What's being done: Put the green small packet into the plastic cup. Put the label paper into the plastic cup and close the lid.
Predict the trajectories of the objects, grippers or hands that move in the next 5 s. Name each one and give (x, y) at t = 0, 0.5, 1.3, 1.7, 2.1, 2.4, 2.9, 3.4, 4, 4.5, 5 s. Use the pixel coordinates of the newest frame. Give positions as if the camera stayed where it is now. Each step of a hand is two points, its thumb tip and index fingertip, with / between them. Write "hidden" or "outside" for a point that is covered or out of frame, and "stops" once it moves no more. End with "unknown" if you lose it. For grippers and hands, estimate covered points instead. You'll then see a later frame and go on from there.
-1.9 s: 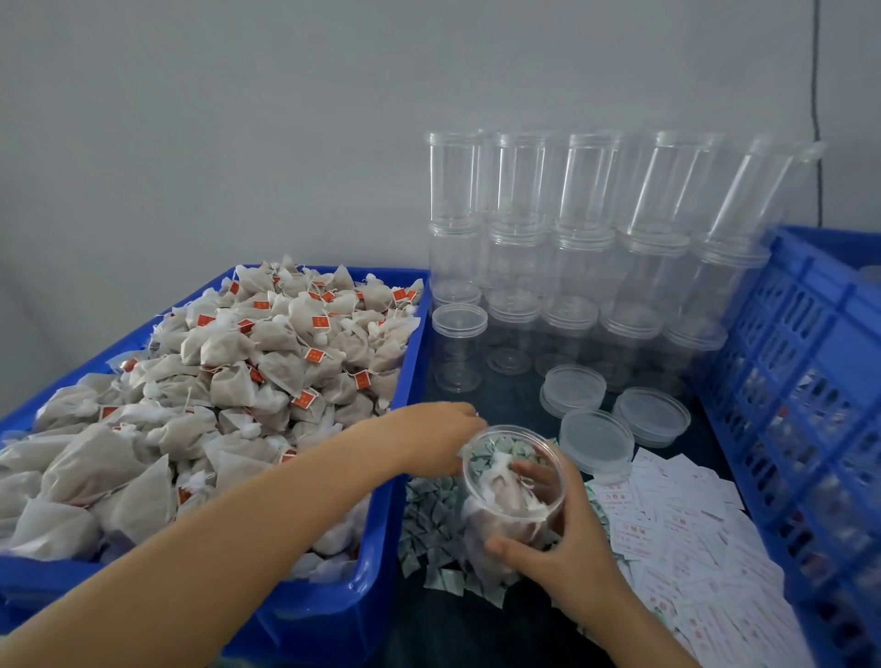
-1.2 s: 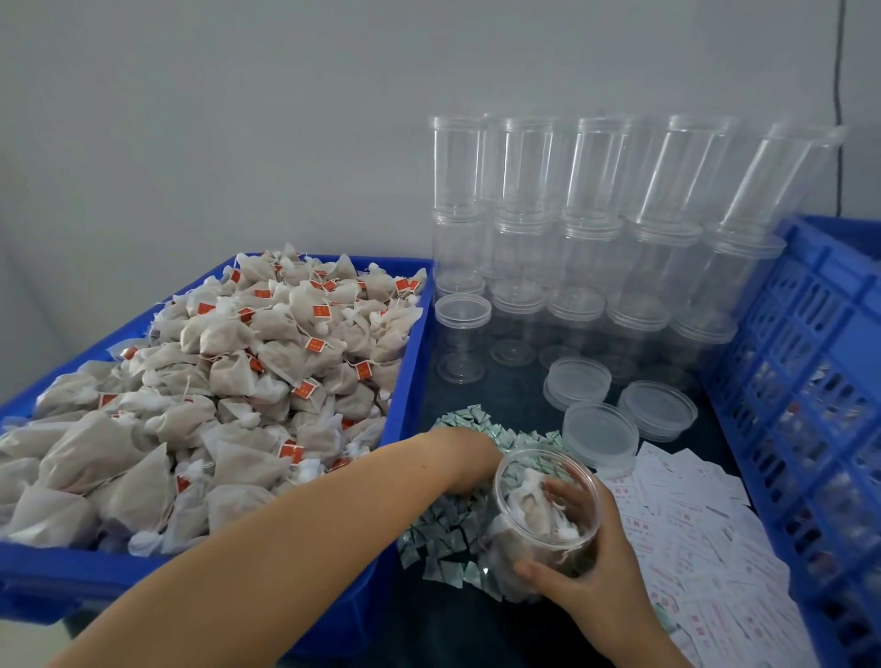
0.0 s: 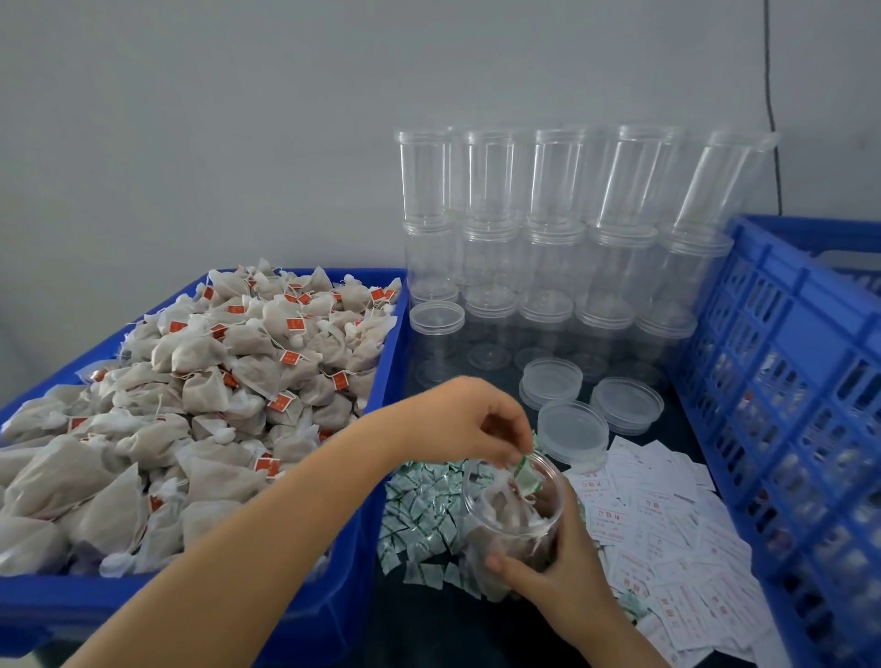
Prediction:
clear plastic cup filled with tea bags: (508, 523) (509, 534) (600, 514) (670, 562) (668, 567) (679, 567) (679, 568) (673, 568) (666, 578) (667, 585) (667, 588)
small green packet: (527, 477) (531, 511) hidden hidden hidden hidden hidden hidden hidden hidden hidden
white label paper: hidden hidden hidden hidden hidden hidden (603, 521) (603, 489) (678, 531) (669, 558) (675, 553)
left hand: (517, 456)/(531, 453) (521, 487)/(528, 492) (567, 425)/(561, 415) (595, 489)/(597, 482) (617, 501)/(610, 489) (627, 507)/(613, 508) (613, 482)/(606, 481) (606, 443)/(603, 449) (699, 506)/(689, 506) (711, 526)/(694, 512) (743, 504)/(700, 468)
right hand: (479, 569)/(517, 460) (481, 562)/(518, 456) (561, 576)/(613, 458) (628, 628)/(674, 510) (630, 625)/(674, 517) (640, 624)/(686, 520) (639, 619)/(696, 514) (642, 628)/(693, 513) (630, 627)/(678, 506) (632, 635)/(676, 505) (620, 619)/(669, 503)

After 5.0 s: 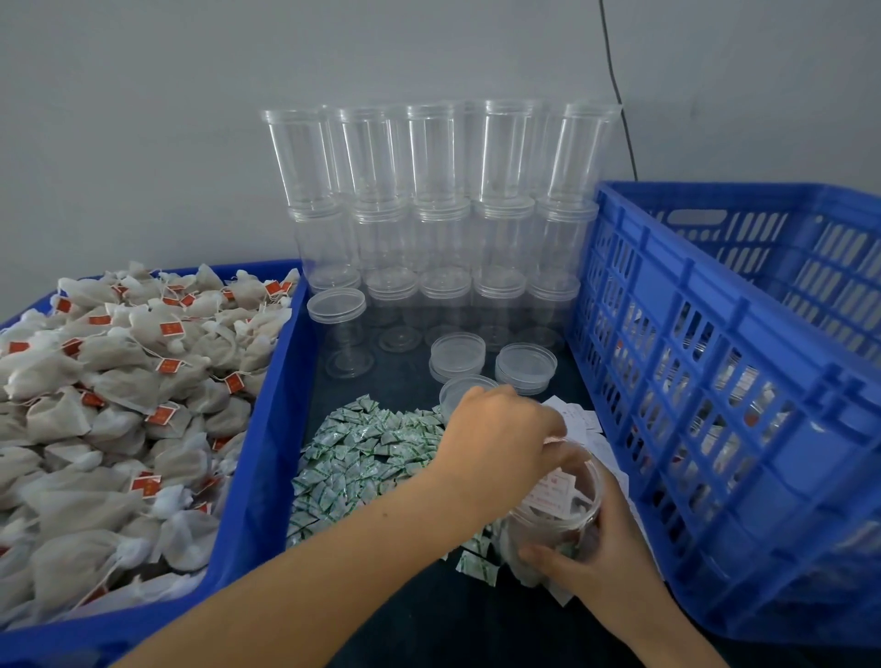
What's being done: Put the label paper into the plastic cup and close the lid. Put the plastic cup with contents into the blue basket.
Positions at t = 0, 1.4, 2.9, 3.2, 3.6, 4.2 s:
clear plastic cup filled with tea bags: (548, 525) (788, 194) hidden hidden hidden hidden
left hand: (598, 439)/(570, 414) (646, 266)/(625, 234) (492, 300)/(489, 284) (387, 327)/(384, 314) (313, 348)/(316, 341) (316, 351)/(318, 340)
right hand: (510, 561)/(547, 450) (782, 155)/(829, 134) (699, 148)/(706, 145) (403, 125)/(424, 125) (308, 289)/(335, 265) (306, 315)/(338, 289)

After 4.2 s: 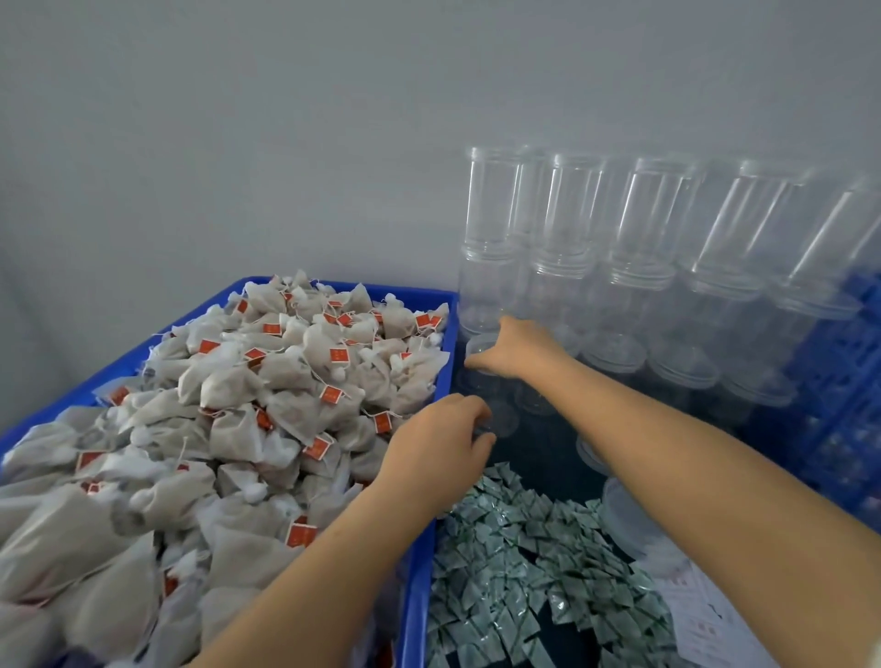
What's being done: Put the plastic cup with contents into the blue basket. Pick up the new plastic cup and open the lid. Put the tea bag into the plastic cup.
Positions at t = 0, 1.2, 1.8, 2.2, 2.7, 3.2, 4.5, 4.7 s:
clear plastic cup: (491, 393) (590, 497) (579, 524) (593, 524) (607, 553) (535, 412) (550, 445) (533, 482)
clear plastic lid: (487, 348) (626, 521) (625, 530) (650, 516) (789, 469) (621, 379) hidden hidden
left hand: (493, 420)/(490, 404) (580, 491)/(616, 466) (541, 545)/(588, 460) (613, 614)/(587, 462) (627, 570)/(631, 547) (570, 464)/(509, 374) (552, 518)/(550, 424) (443, 457)/(463, 401)
right hand: (463, 361)/(496, 337) (634, 460)/(585, 514) (622, 471)/(590, 510) (655, 520)/(614, 453) (862, 544)/(757, 377) (600, 387)/(649, 374) (519, 473)/(562, 397) (508, 530)/(544, 430)

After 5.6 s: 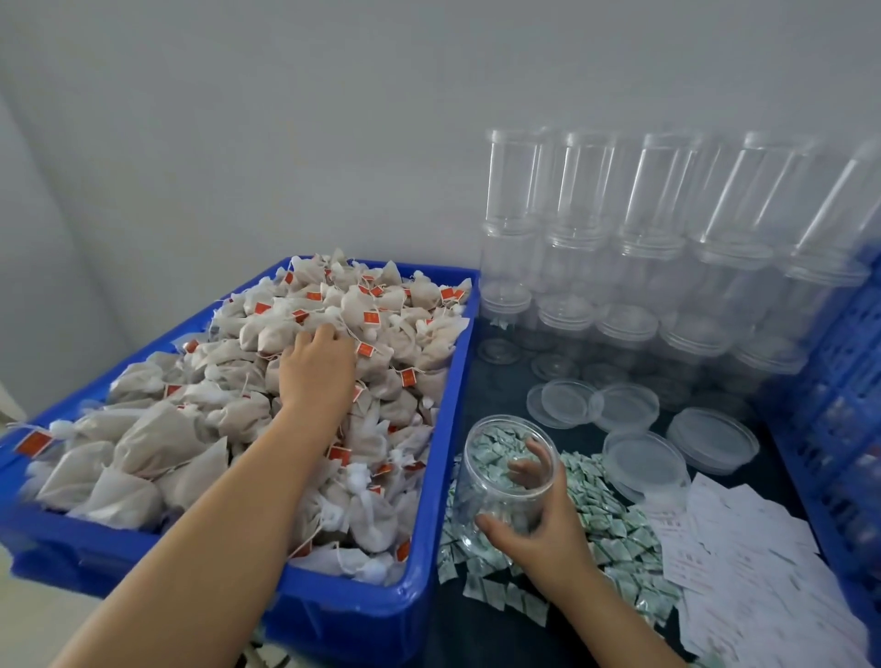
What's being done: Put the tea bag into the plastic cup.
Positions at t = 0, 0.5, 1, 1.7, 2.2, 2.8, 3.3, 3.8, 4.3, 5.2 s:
white tea bag with orange tag: hidden (371, 320) (517, 417) (526, 469) (503, 502) (501, 514) stops
left hand: (339, 360)/(340, 345) (382, 312)/(367, 323) (522, 387)/(516, 392) (518, 450)/(515, 453) (516, 477)/(524, 479) (526, 478)/(527, 482) (466, 377)/(479, 359) (425, 419)/(424, 382) (380, 387)/(391, 375) (446, 336)/(438, 340)

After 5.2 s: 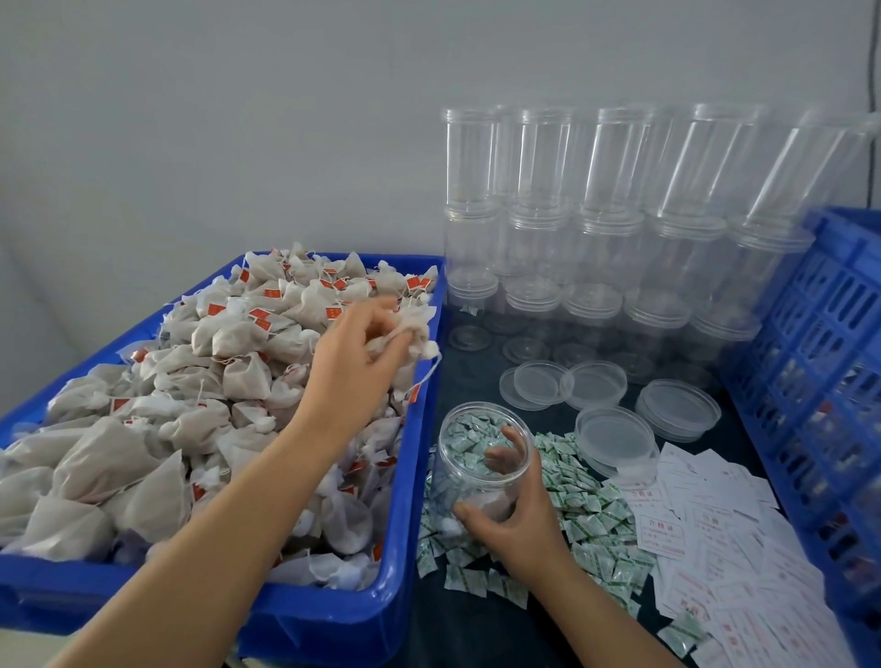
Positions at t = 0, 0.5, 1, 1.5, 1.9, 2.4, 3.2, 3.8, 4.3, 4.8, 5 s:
white tea bag with orange tag: (406, 335) (481, 403) (485, 444) (481, 489) stops
white tea bag with orange tag: hidden hidden hidden hidden hidden hidden hidden hidden (401, 326) (447, 349) (463, 359)
left hand: (409, 327)/(401, 332) (482, 406)/(493, 364) (491, 444)/(502, 414) (498, 453)/(500, 438) (496, 450)/(501, 439) (493, 437)/(495, 426) (382, 392)/(370, 348) (354, 367)/(346, 359) (406, 334)/(385, 308) (462, 358)/(452, 339) (468, 367)/(463, 348)

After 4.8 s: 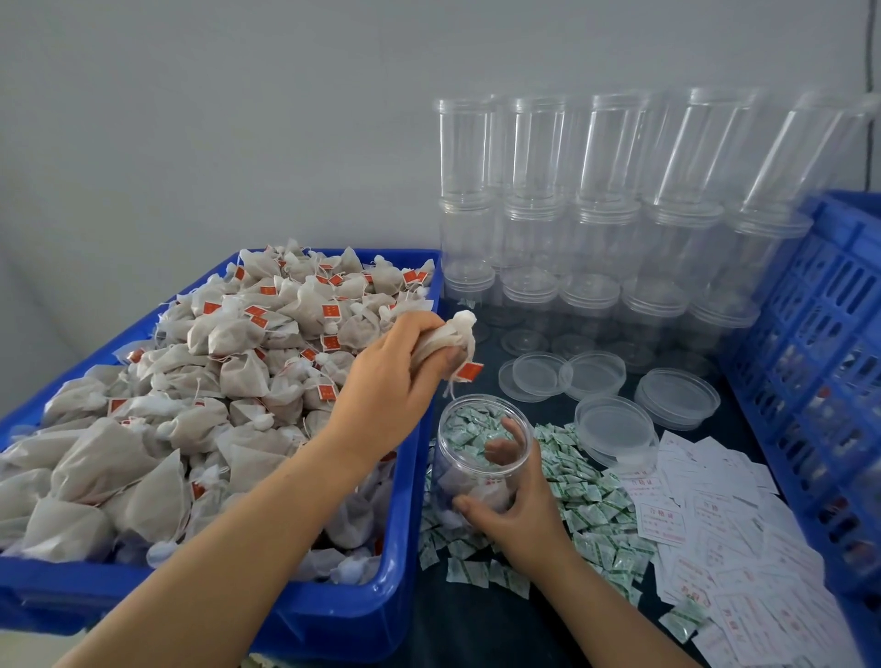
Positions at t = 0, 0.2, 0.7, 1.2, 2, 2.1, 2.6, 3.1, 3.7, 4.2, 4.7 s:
white tea bag with orange tag: (443, 342) (460, 351) (500, 418) (486, 459) (482, 469) (482, 469) (484, 469) (482, 469) (482, 470) (482, 471) (482, 477)
white tea bag with orange tag: hidden hidden hidden hidden hidden hidden hidden hidden (386, 404) (435, 347) (497, 414)
left hand: (459, 350)/(448, 331) (465, 359)/(460, 341) (499, 417)/(509, 397) (506, 421)/(509, 400) (411, 365)/(407, 343) (397, 381)/(388, 355) (399, 412)/(377, 423) (404, 440)/(381, 424) (388, 411)/(383, 407) (444, 358)/(441, 340) (488, 420)/(498, 394)

